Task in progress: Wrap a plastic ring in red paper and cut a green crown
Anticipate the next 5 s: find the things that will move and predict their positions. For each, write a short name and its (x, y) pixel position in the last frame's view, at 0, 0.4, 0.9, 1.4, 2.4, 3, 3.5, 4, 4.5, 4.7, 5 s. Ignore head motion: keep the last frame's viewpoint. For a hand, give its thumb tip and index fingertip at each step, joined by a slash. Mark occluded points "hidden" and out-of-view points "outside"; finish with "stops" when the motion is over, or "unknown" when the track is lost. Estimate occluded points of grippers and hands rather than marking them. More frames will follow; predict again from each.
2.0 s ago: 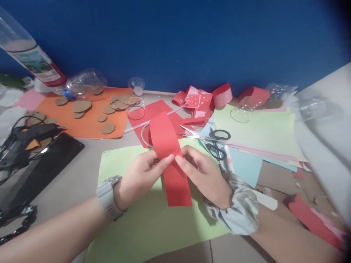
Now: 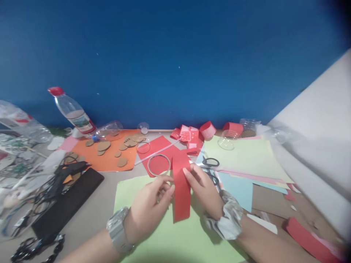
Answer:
red paper strip: (182, 183) (181, 186) (181, 184) (186, 184) (180, 175) (182, 174) (189, 179) (191, 164) (185, 165) stops
clear plastic ring: (143, 145) (143, 145) (149, 149) (159, 162) (175, 160) (180, 161) (186, 166) (187, 166) (184, 164) stops
left hand: (171, 185)/(173, 181) (150, 149)/(138, 133) (156, 154)/(148, 138) (165, 169)/(166, 151) (179, 173)/(178, 153) (188, 172)/(184, 152) (189, 180)/(177, 150) (187, 182)/(180, 153) (184, 170)/(182, 155) (186, 172)/(183, 156) (187, 171)/(183, 156)
right hand: (184, 169)/(185, 176) (184, 172)/(190, 183) (185, 171)/(194, 181) (188, 171)/(198, 180) (182, 173)/(187, 168) (191, 168)/(193, 158) (193, 174)/(193, 153) (187, 173)/(190, 152) (183, 174)/(188, 153) (183, 175)/(186, 154) (187, 170)/(187, 154)

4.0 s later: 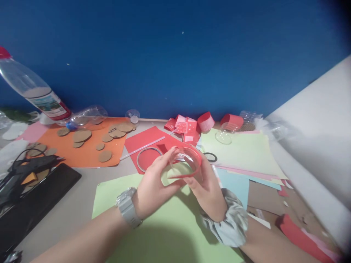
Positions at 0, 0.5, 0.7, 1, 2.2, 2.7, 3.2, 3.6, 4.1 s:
red paper strip: (189, 161) (181, 162) (181, 163) (183, 162) (177, 158) (180, 155) (182, 155) (179, 160) (180, 163)
left hand: (183, 181)/(176, 147) (181, 168)/(178, 149) (184, 171)/(180, 151) (184, 170)/(179, 150) (178, 161)/(178, 152) (177, 165)/(175, 154) (176, 165)/(154, 132) (179, 164)/(181, 152) (175, 160)/(177, 159)
right hand: (184, 172)/(189, 147) (179, 173)/(185, 148) (179, 174)/(184, 149) (184, 169)/(184, 149) (184, 165)/(181, 149) (181, 171)/(180, 151) (180, 177)/(181, 151) (180, 175)/(179, 154) (179, 172)/(181, 154)

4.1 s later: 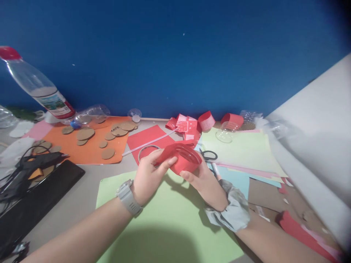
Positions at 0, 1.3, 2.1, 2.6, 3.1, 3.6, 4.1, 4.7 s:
clear plastic ring: (186, 158) (187, 156) (182, 151) (181, 151) (181, 150) (181, 152) (181, 154) (180, 157)
left hand: (176, 156)/(178, 155) (172, 160)/(177, 144) (169, 151)/(174, 156) (169, 154)/(170, 142) (176, 162)/(169, 141) (182, 173)/(176, 142) (184, 174)/(170, 136) (180, 170)/(170, 137)
right hand: (180, 168)/(182, 151) (177, 164)/(181, 151) (182, 158)/(179, 151) (182, 159)/(180, 150) (181, 160)/(181, 151) (186, 157)/(183, 148) unknown

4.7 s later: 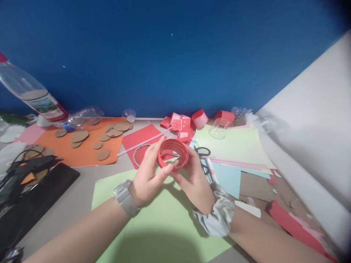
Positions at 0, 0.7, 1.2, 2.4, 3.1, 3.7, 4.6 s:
red paper strip: (173, 154) (170, 164) (172, 172) (162, 179) (172, 168) (158, 184) (145, 186)
clear plastic ring: (173, 154) (170, 164) (172, 173) (162, 179) (165, 166) (158, 184) (145, 186)
black-handled scissors: (197, 156) (197, 156) (197, 156) (192, 156) (201, 156) (210, 156) (190, 168)
left hand: (173, 167)/(163, 136) (179, 177)/(174, 146) (184, 192)/(182, 160) (170, 195)/(162, 156) (185, 181)/(165, 154) (165, 197)/(150, 165) (161, 202)/(151, 170)
right hand: (172, 169)/(179, 145) (184, 172)/(185, 146) (194, 163)/(187, 146) (206, 157)/(201, 157) unknown

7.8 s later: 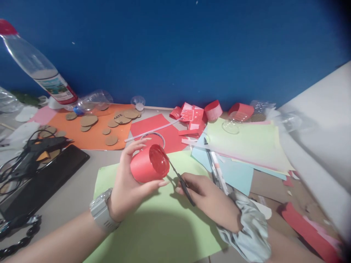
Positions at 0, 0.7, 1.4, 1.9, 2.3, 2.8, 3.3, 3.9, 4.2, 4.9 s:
red paper strip: (149, 164) (146, 157) (153, 165) (148, 171) (149, 172) (147, 166) (147, 161) (154, 168) (155, 166) (149, 160)
clear plastic ring: (158, 161) (153, 153) (163, 163) (161, 169) (163, 170) (159, 163) (157, 159) (167, 163) (167, 161) (160, 158)
black-handled scissors: (178, 175) (179, 174) (183, 168) (176, 176) (175, 179) (175, 178) (177, 177) stops
left hand: (166, 179)/(146, 148) (156, 166)/(142, 144) (167, 181)/(154, 146) (162, 182)/(142, 156) (162, 182)/(144, 156) (164, 180)/(140, 151) (163, 177)/(143, 144) (168, 189)/(147, 153) (167, 186)/(148, 152) (157, 177)/(145, 149)
right hand: (179, 187)/(184, 195) (178, 183)/(188, 194) (183, 179)/(177, 184) (174, 195)/(179, 196) (173, 194)/(178, 199) (172, 190)/(179, 198) (173, 187)/(180, 196) (175, 192)/(181, 198) (173, 190)/(181, 197) (175, 187)/(181, 196)

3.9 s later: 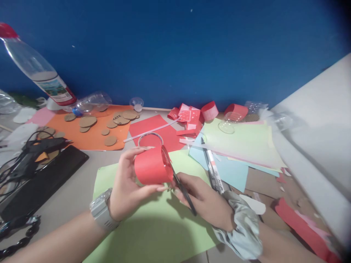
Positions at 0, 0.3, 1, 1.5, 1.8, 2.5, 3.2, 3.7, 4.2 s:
red paper strip: (153, 166) (153, 164) (148, 159) (152, 163) (149, 160) (148, 163) (146, 165) (156, 166) (167, 149)
clear plastic ring: (165, 161) (165, 159) (158, 156) (164, 161) (160, 158) (156, 158) (156, 160) (168, 162) (175, 145)
black-handled scissors: (175, 176) (176, 175) (175, 174) (175, 175) (174, 174) (174, 174) (174, 174) (178, 171) (189, 162)
left hand: (166, 186)/(146, 152) (166, 184)/(147, 150) (155, 174)/(144, 148) (161, 181)/(148, 152) (154, 174)/(147, 152) (134, 161)/(153, 166) (135, 168)/(147, 158) (155, 168)/(158, 156) (154, 139)/(169, 144)
right hand: (173, 189)/(179, 195) (172, 188)/(179, 194) (173, 185)/(179, 194) (172, 188)/(177, 194) (172, 185)/(179, 194) (171, 186)/(178, 194) (173, 187)/(175, 192) (176, 186)/(180, 191) (187, 172)/(193, 179)

